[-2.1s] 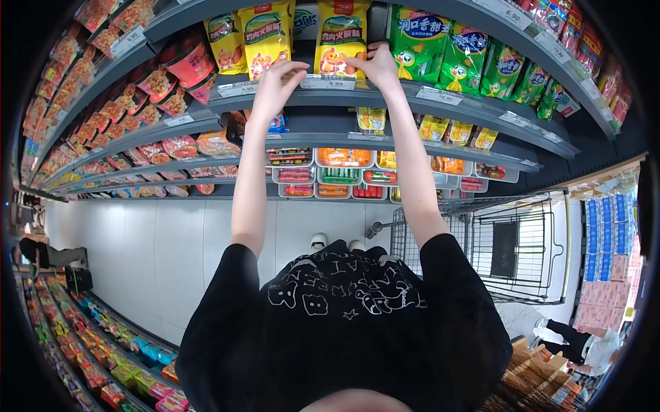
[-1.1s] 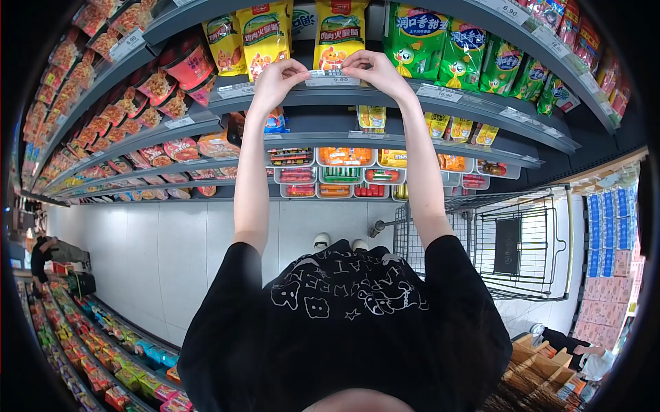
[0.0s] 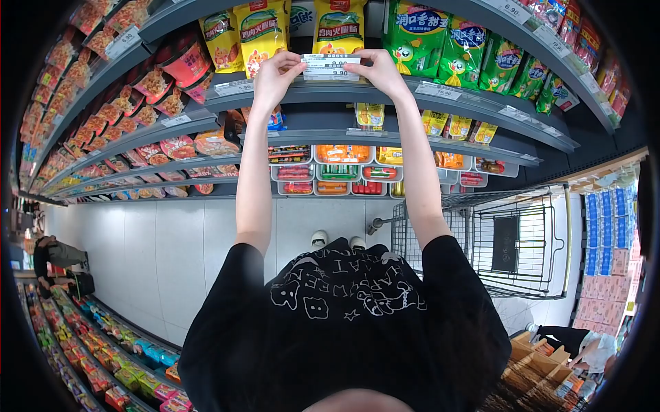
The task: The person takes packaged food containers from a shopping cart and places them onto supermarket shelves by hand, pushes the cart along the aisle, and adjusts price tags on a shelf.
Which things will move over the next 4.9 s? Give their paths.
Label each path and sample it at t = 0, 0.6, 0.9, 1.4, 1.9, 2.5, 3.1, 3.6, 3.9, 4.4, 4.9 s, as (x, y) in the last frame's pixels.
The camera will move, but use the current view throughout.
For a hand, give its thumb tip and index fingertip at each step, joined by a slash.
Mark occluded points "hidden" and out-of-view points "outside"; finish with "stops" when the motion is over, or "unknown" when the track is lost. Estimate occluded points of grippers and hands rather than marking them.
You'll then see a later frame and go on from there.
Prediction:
white price tag: (330, 65) (331, 68) (326, 76) (327, 79) (330, 79) stops
left hand: (305, 66)/(300, 62) (308, 70)/(306, 62) (306, 74)/(307, 70) (305, 80)/(308, 72) (303, 78)/(306, 71) (304, 79)/(305, 73) (302, 79)/(301, 73) (303, 79)/(304, 74) (303, 77)/(304, 73) (304, 79)/(306, 74) (307, 83)/(313, 76)
right hand: (346, 67)/(352, 62) (346, 70)/(346, 60) (344, 74)/(345, 68) (344, 78)/(350, 69) (353, 81)/(354, 71) (354, 76)/(356, 74) (351, 77)/(355, 71) (351, 77)/(353, 72) (351, 77)/(354, 71) (352, 80)/(364, 76) (369, 114)/(385, 99)

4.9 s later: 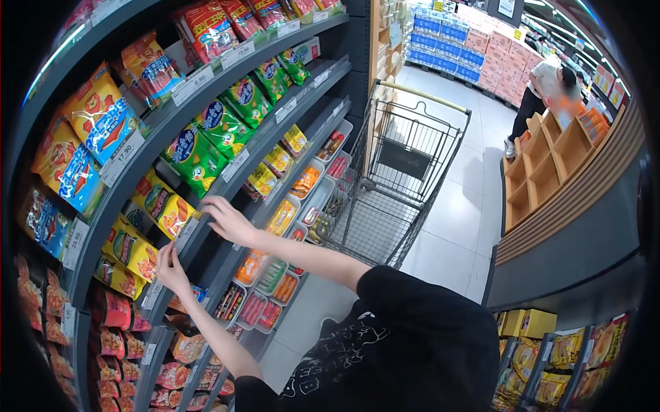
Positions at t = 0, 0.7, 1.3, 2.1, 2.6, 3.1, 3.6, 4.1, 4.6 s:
wire shopping cart with yellow handle: (395, 179) (395, 179) (393, 188) (378, 215) (374, 224) (363, 237) (348, 256) (349, 266) (353, 267)
left hand: (173, 250)/(171, 244) (367, 317)/(361, 313) (375, 333)/(373, 328) (355, 319)/(345, 319) (348, 336)/(346, 339) (342, 353)/(339, 353) (342, 366)/(338, 372) (350, 364)/(347, 374) (352, 357)/(350, 367)
right hand: (212, 227)/(207, 211) (381, 275)/(375, 261) (373, 292)/(364, 275) (398, 278)/(396, 269) (391, 304)/(387, 295) (387, 322)/(377, 313) (385, 335)/(383, 330) (374, 341)/(377, 340) (380, 344)/(378, 339)

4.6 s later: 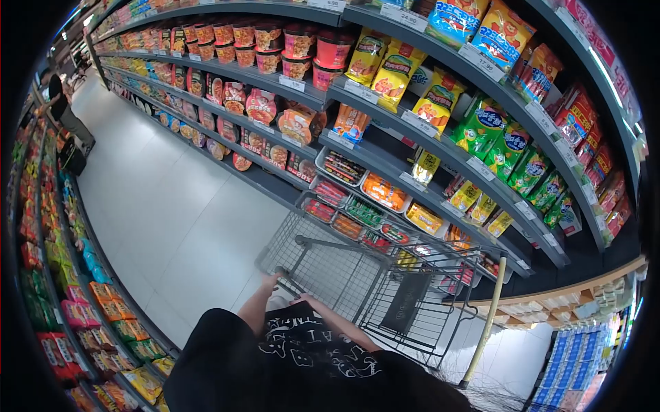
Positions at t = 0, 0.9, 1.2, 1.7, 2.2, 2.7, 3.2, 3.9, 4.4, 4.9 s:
wire shopping cart with yellow handle: (371, 286) (372, 281) (360, 280) (343, 268) (324, 255) (311, 251) (305, 241) (300, 237) (304, 240) (306, 243)
left hand: (283, 275)/(271, 272) (283, 282)/(280, 279) (283, 278)/(276, 275) (267, 264)/(261, 262) (249, 249)/(248, 248) (237, 241)/(239, 239) (229, 234)/(231, 233) (203, 213)/(207, 214) (208, 219)/(207, 216) (208, 219)/(208, 215)
right hand: (291, 304)/(295, 303) (291, 296)/(294, 294) (285, 293)/(289, 290) (268, 278)/(272, 277) (252, 267)/(256, 262) (249, 264)/(254, 257) (284, 280)/(285, 279) (342, 310)/(344, 308) (301, 304)/(304, 299) (301, 306)/(304, 300)

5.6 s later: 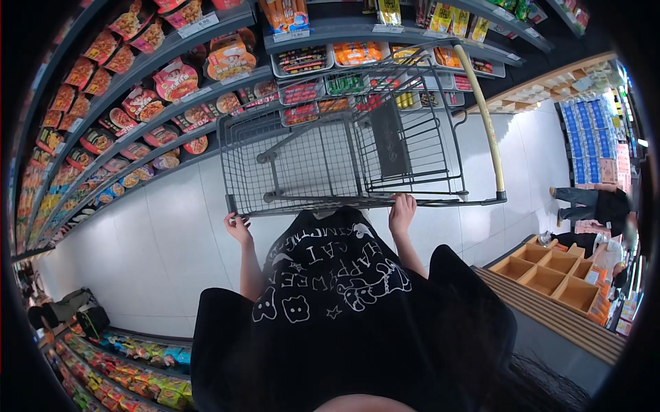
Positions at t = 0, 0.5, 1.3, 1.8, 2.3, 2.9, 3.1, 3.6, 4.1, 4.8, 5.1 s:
wire shopping cart with yellow handle: (353, 147) (367, 142) (398, 137) (413, 142) (398, 144) (395, 144) (396, 144) (394, 145) (393, 142) (393, 135) (395, 136)
left hand: (239, 218)/(233, 213) (251, 213)/(245, 212) (286, 206)/(274, 203) (309, 205)/(292, 207) (313, 200)/(290, 209) (319, 199)/(316, 201) (320, 198)/(316, 201) (320, 199)/(314, 202) stops
right hand: (396, 203)/(395, 198) (408, 199)/(409, 194) (431, 189)/(429, 187) (425, 191)/(424, 190) (411, 189)/(410, 186) (412, 187)/(413, 186) stops

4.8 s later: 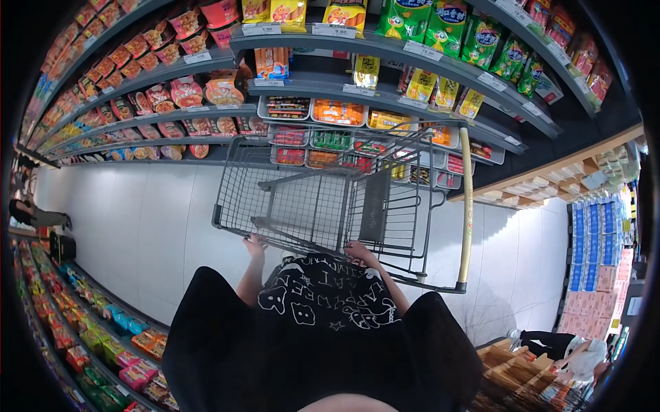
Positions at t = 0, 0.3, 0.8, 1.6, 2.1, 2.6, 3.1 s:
wire shopping cart with yellow handle: (343, 198) (345, 198) (347, 198) (356, 202) (367, 207) (372, 210) (372, 213)
left hand: (252, 232)/(251, 235) (252, 232)/(249, 235) (253, 233)/(250, 235) (263, 237)/(260, 239) (279, 243)/(274, 246) (290, 245)/(282, 247) (291, 245)/(281, 248)
right hand: (345, 250)/(347, 250) (346, 250)/(347, 249) (348, 250)/(349, 250) (361, 248)/(362, 248) (376, 251)/(377, 250) (383, 254)/(387, 249) (378, 259)/(382, 256)

